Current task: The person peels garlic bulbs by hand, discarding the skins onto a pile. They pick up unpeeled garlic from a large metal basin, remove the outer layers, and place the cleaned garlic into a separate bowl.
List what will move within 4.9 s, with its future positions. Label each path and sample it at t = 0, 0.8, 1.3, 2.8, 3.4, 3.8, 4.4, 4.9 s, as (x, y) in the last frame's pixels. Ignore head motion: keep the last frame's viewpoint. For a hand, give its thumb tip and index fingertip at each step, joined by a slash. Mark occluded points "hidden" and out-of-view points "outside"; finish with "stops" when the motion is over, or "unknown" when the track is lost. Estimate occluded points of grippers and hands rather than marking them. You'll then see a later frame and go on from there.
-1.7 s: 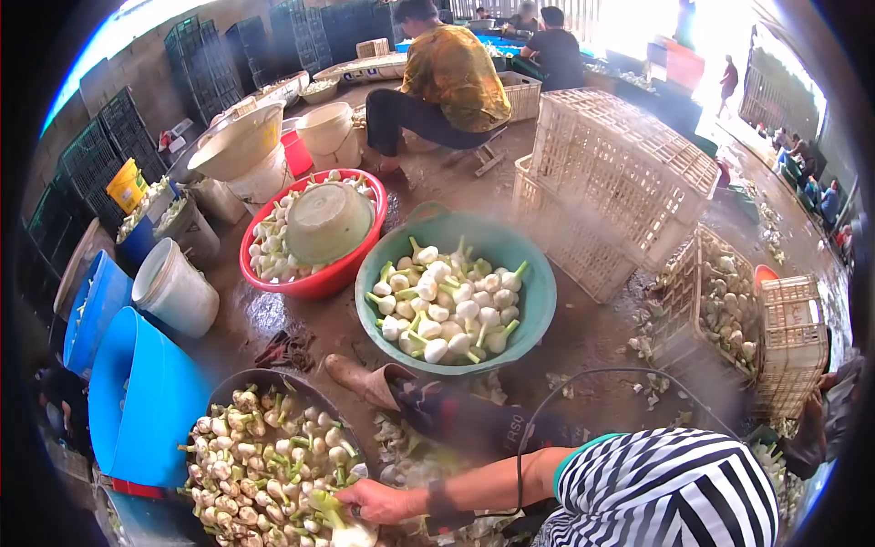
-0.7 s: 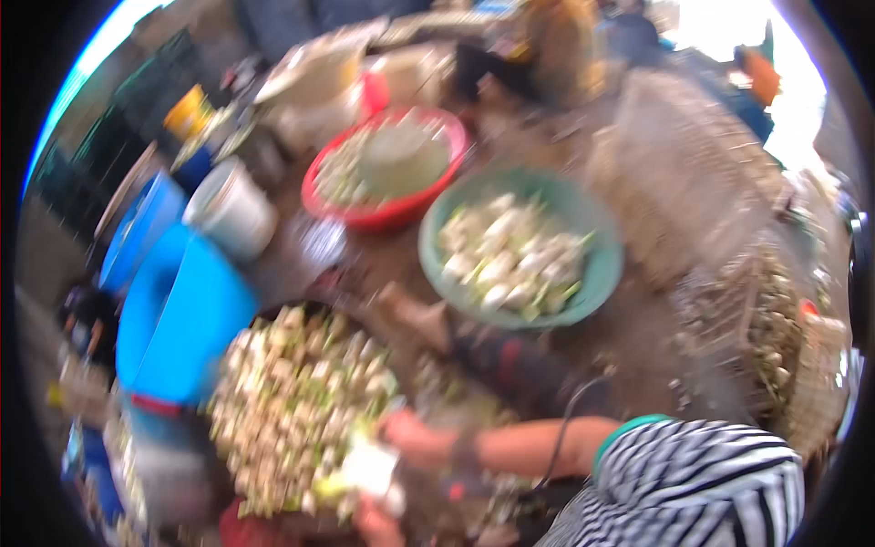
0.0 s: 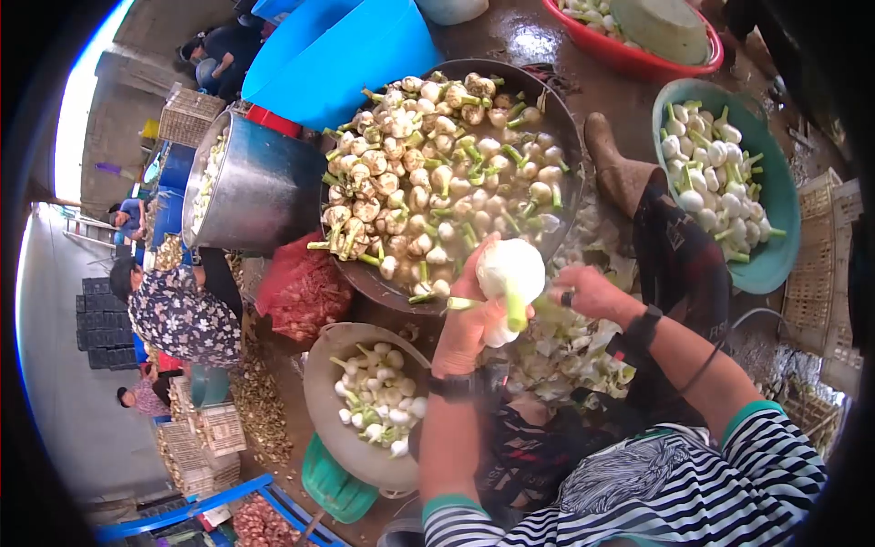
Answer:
large white garlic bulb with green stem: (510, 271) (484, 291) (495, 297) (474, 264) (490, 262) (491, 268) (507, 270) (549, 254)
left hand: (508, 302)/(503, 242) (453, 260)/(476, 255) (473, 259)/(499, 246) (469, 250)/(464, 245) (491, 291)/(482, 283) (495, 293)/(494, 284) (493, 290)/(490, 288) (528, 303)/(522, 302)
right hand: (557, 281)/(558, 269) (537, 238)/(530, 235) (504, 305)/(487, 280) (513, 178)/(490, 172) (501, 231)/(491, 227) (498, 246)/(495, 242) (521, 245)/(513, 240) (571, 231)/(538, 225)

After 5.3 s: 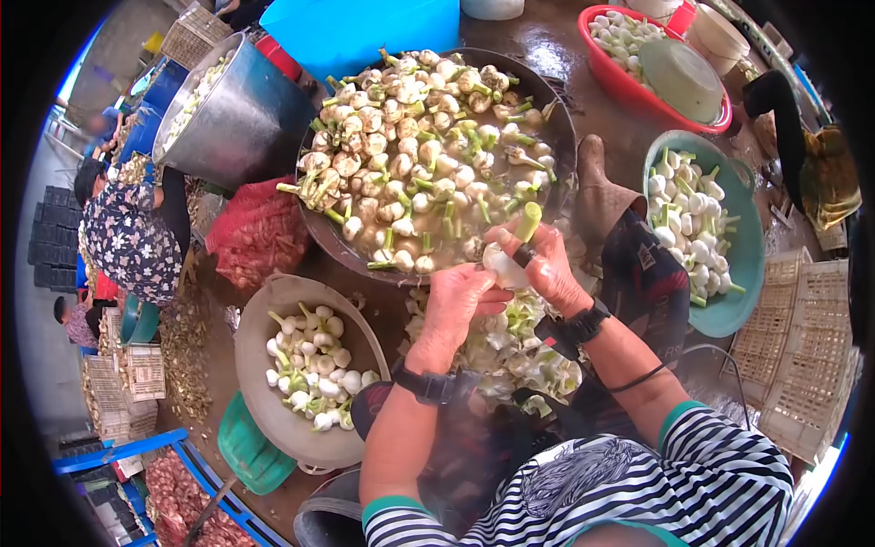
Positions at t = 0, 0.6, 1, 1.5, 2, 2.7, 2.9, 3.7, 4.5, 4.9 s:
large white garlic bulb with green stem: (507, 265) (565, 221) (605, 192) hidden hidden hidden hidden hidden hidden hidden
garlic bulb with thick green stem: hidden hidden hidden hidden (476, 137) (448, 247) (454, 258) (439, 273) (516, 270) (508, 285)
left hand: (491, 271)/(502, 272) (484, 298)/(481, 306) (497, 280)/(498, 283) (500, 265)/(505, 263) (499, 270)/(500, 261) (425, 253)/(412, 237) (420, 260)/(407, 250) (436, 265)/(435, 258) (492, 270)/(492, 267) (486, 288)/(490, 295)
right hand: (499, 239)/(496, 241) (588, 190)/(563, 190) (625, 151)/(599, 159) (540, 137)/(518, 122) (484, 133)/(478, 136) (447, 276)/(456, 219) (458, 264)/(456, 237) (455, 284)/(450, 254) (530, 240)/(495, 237) (498, 266)/(481, 264)

